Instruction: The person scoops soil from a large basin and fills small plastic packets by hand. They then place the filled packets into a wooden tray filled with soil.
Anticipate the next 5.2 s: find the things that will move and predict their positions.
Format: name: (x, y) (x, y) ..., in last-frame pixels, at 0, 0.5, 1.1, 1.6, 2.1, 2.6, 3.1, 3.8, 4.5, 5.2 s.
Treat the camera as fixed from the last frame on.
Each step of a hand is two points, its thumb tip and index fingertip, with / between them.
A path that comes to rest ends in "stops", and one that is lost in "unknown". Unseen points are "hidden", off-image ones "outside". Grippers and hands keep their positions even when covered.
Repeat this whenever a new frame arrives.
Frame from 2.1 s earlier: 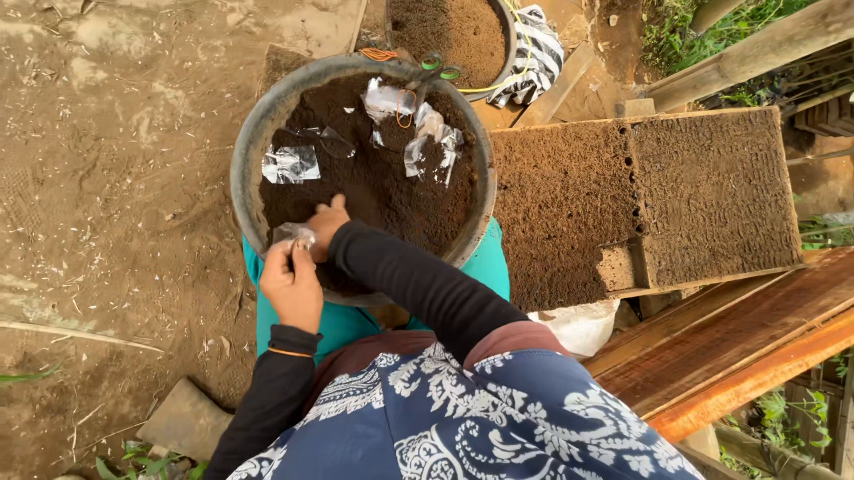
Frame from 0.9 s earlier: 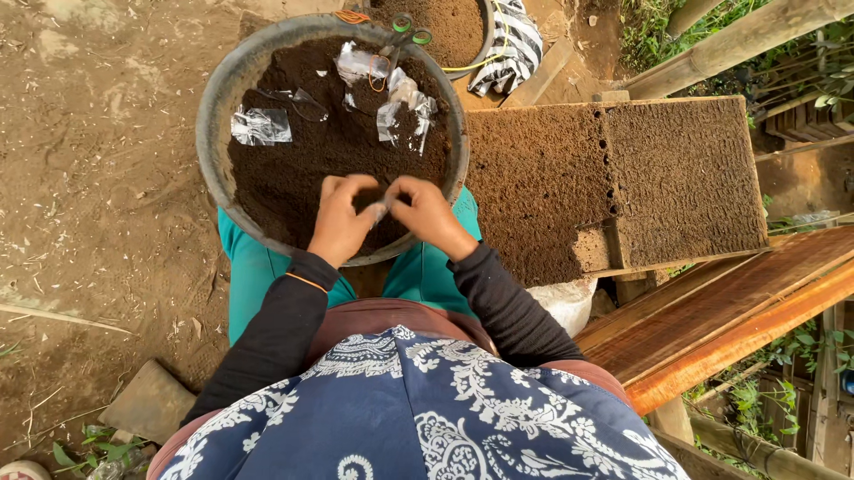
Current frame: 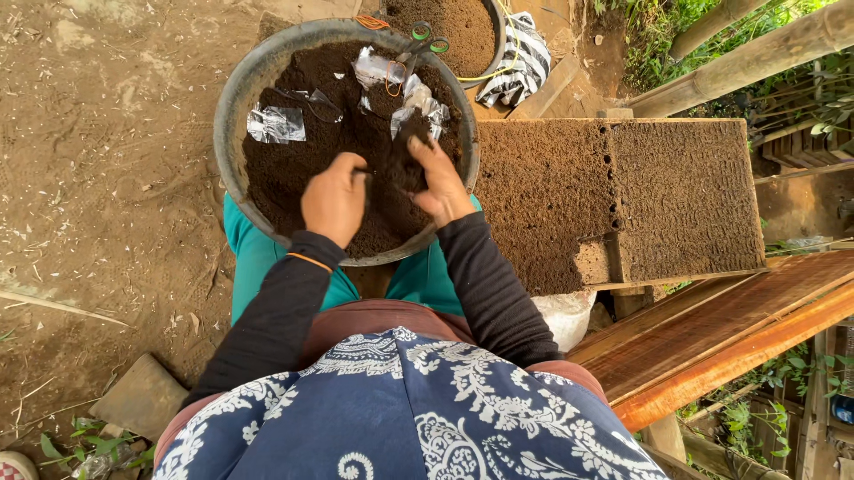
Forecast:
small clear plastic packet: (363, 175) (383, 186) (394, 196) (360, 191) (358, 188) (360, 187) (362, 190) (374, 176) (602, 242) (571, 252)
left hand: (356, 174)/(363, 165) (381, 195)/(379, 179) (385, 191)/(396, 174) (344, 153)/(357, 175) (330, 160)/(351, 173) (334, 158)/(350, 172) (337, 151)/(356, 176) (334, 152)/(358, 160) (321, 169)/(314, 183) (305, 172)/(300, 190)
right hand: (408, 140)/(406, 130) (410, 152)/(414, 134) (404, 210)/(400, 208) (388, 172)/(385, 157) (388, 152)/(393, 137) (389, 175)/(374, 157) (367, 231)/(373, 212) (371, 177)/(395, 156) (603, 245)/(608, 241) (572, 243)/(574, 246)

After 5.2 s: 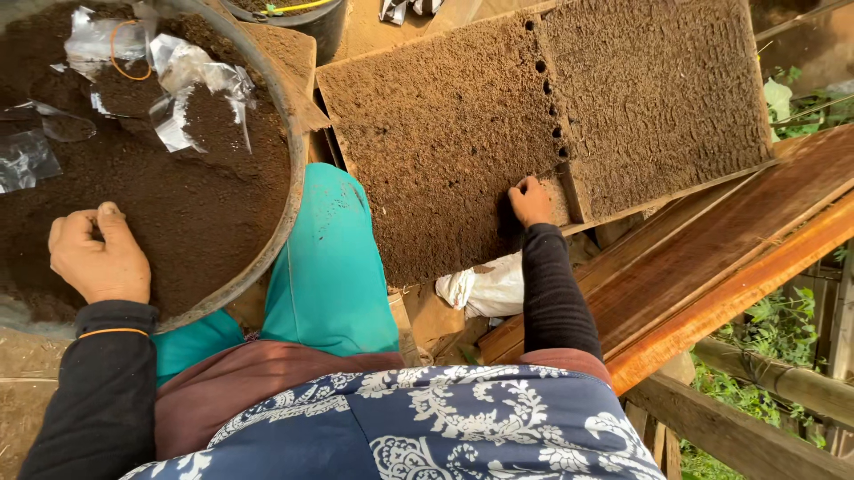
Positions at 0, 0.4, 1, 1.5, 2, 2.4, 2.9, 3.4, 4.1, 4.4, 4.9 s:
small clear plastic packet: hidden hidden (154, 130) (182, 211) (187, 241) (147, 245) (164, 237) (51, 239) (191, 217) (174, 217) (167, 236)
left hand: (106, 210)/(109, 234) (94, 218)/(111, 228) (62, 227)/(86, 231) (175, 214)/(180, 212) (175, 238)/(190, 251) (140, 224)/(166, 241) (142, 227)/(149, 224) (4, 230)/(27, 220) (190, 226)/(200, 213) (179, 219)/(187, 197) (149, 231)/(160, 205)
right hand: (513, 190)/(517, 192) (319, 126)/(334, 140) (173, 145)/(170, 140) (178, 221)/(187, 217) (169, 233)/(177, 235) (148, 251)/(151, 241) (169, 247)/(172, 245) (155, 266)/(152, 234) (162, 166)/(166, 137) (186, 188)/(180, 162) (176, 257)/(175, 249)

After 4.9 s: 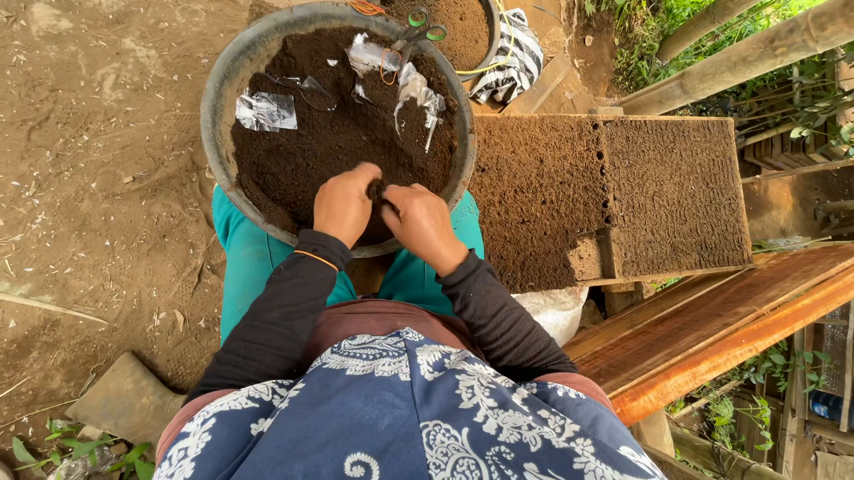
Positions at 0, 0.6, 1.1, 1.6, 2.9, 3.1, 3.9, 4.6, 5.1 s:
small clear plastic packet: (378, 192) (344, 191) (347, 194) (343, 190) (437, 165) (538, 195) (569, 265) hidden hidden
small clear plastic packet: hidden hidden hidden hidden hidden hidden (351, 198) (351, 198) (344, 176)
left hand: (361, 186)/(375, 170) (335, 145)/(352, 165) (312, 168)/(339, 175) (315, 158)/(330, 177) (345, 145)/(373, 167) (335, 162)/(336, 171) (287, 166)/(278, 173) (303, 155)/(303, 163) (272, 163)/(287, 168)
right hand: (386, 206)/(384, 201) (352, 232)/(360, 204) (372, 141)/(377, 126) (365, 186)/(338, 172) (438, 174)/(450, 162) (538, 197)/(550, 198) (566, 261)/(570, 266) (455, 161)/(457, 158) (349, 177)/(350, 174)

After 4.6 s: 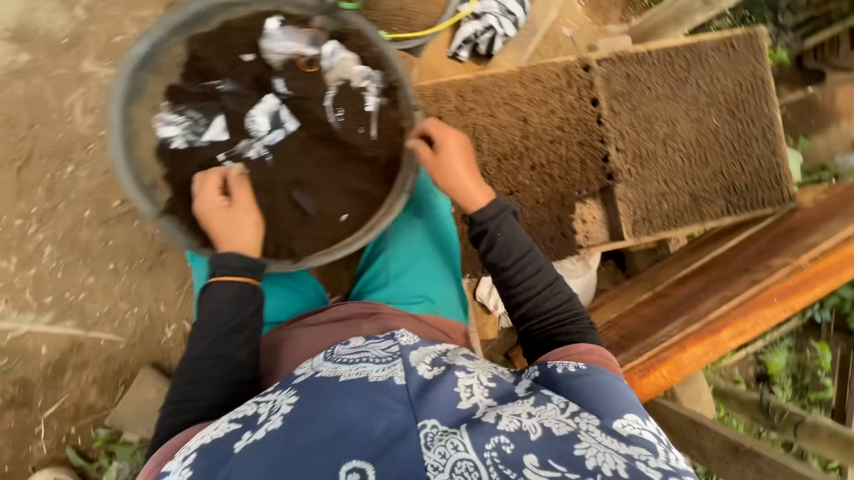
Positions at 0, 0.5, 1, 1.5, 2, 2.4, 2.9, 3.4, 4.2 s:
small clear plastic packet: (303, 201) (291, 181) (298, 185) (298, 204) (294, 195) (285, 194) (239, 191) (308, 187) (301, 186)
left hand: (237, 169)/(239, 177) (203, 184)/(221, 186) (286, 188)/(291, 184) (288, 190)/(290, 211) (281, 185)/(295, 187) (270, 187)/(275, 178) (218, 181)/(234, 171) (304, 194)/(309, 191) (303, 183)/(314, 188)
right hand: (407, 145)/(410, 141) (298, 180)/(300, 177) (310, 177)/(319, 182) (348, 178)/(358, 153) (287, 218)/(289, 178) (304, 207)/(303, 196) (270, 221)/(282, 191) (303, 139)/(308, 114) (323, 215)/(318, 204)

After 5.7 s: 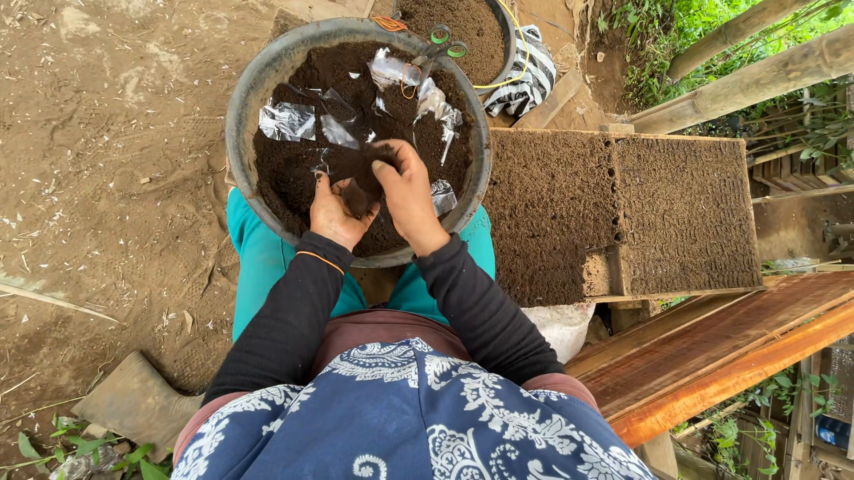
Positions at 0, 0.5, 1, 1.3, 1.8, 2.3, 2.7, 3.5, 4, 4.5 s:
small clear plastic packet: (358, 197) (340, 192) (352, 194) (364, 180) (515, 194) (606, 281) (585, 286) hidden hidden hidden
small clear plastic packet: (442, 196) (442, 196) (442, 196) (442, 196) (442, 196) (442, 196) (442, 196) (431, 199) (366, 178) (364, 180)
left hand: (323, 177)/(344, 185) (321, 163)/(339, 182) (312, 163)/(339, 180) (329, 150)/(359, 158) (356, 161)/(361, 173) (324, 170)/(314, 176) (307, 171)/(295, 180) (320, 177)/(323, 180) (304, 173)/(319, 173) (353, 191)/(357, 196)
right hand: (375, 165)/(370, 147) (392, 164)/(384, 152) (375, 159)/(379, 144) (378, 153)/(389, 138) (510, 199)/(525, 193) (605, 286)/(616, 289) (587, 291)/(593, 289) (436, 189)/(442, 189) (377, 175)/(380, 176) (388, 180)/(384, 176)

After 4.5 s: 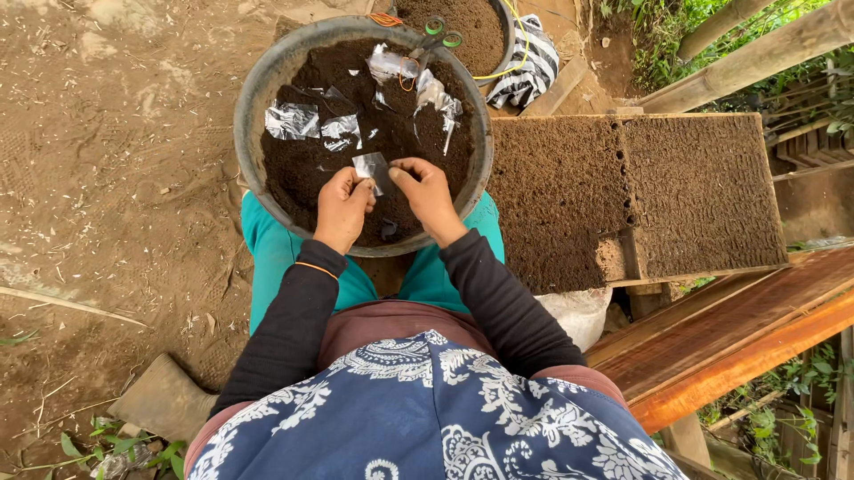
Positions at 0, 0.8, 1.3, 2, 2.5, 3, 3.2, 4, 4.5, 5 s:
small clear plastic packet: (372, 172) (366, 183) (343, 181) (368, 183) (371, 179) (380, 181) (351, 184) (342, 181) (343, 182) (335, 183)
left hand: (362, 185)/(366, 189) (363, 181)/(372, 183) (320, 171)/(322, 170) (366, 184)/(372, 179) (373, 189)/(376, 190) (377, 175)/(374, 168) (333, 158)/(356, 169) (307, 160)/(331, 169) (315, 154)/(333, 169) (303, 148)/(330, 168)
right hand: (395, 171)/(392, 168) (375, 197)/(380, 180) (368, 173)/(383, 166) (378, 122)/(385, 109) (395, 150)/(392, 130) (390, 199)/(384, 192) (361, 194)/(358, 169) (370, 133)/(376, 123) (366, 171)/(347, 159) (336, 222)/(324, 209)

